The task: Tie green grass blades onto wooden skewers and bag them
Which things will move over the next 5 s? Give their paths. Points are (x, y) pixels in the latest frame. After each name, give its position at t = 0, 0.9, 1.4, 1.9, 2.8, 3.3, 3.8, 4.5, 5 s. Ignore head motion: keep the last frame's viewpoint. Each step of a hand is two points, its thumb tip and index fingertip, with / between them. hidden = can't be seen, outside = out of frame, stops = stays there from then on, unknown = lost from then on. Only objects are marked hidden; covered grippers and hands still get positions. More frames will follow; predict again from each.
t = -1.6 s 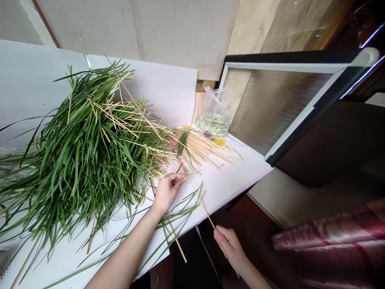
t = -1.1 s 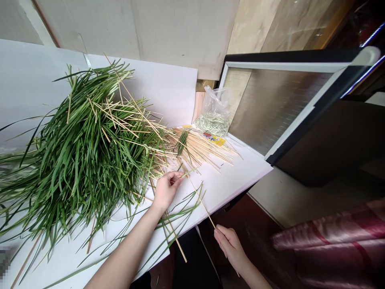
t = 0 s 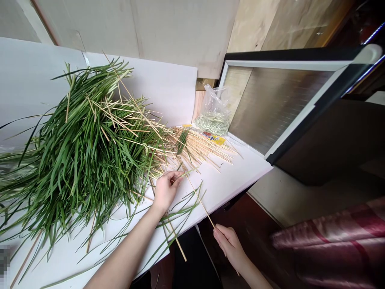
green grass blade: (134, 218) (133, 218) (134, 218) (134, 218) (135, 218) (133, 221) (130, 224) (131, 223) (137, 232)
left hand: (182, 177)/(184, 175) (182, 177)/(184, 175) (181, 177)/(184, 176) (181, 177)/(184, 176) (182, 178)/(187, 179) (183, 177)/(187, 178) (184, 177)/(185, 176) (188, 183)/(191, 183) (193, 192)/(198, 193)

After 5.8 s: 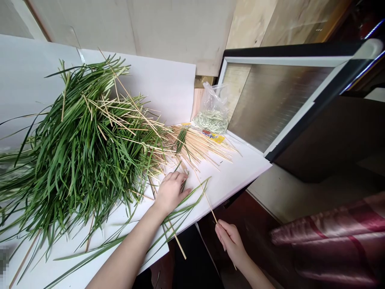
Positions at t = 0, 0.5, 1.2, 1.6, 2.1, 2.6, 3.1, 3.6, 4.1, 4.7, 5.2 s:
left hand: (188, 189)/(188, 182) (183, 188)/(184, 185) (181, 185)/(186, 175) (182, 180)/(183, 168) (187, 188)/(189, 185) (181, 179)/(184, 172) (185, 176)/(186, 172) (185, 174)/(184, 171) (186, 176)/(187, 172) stops

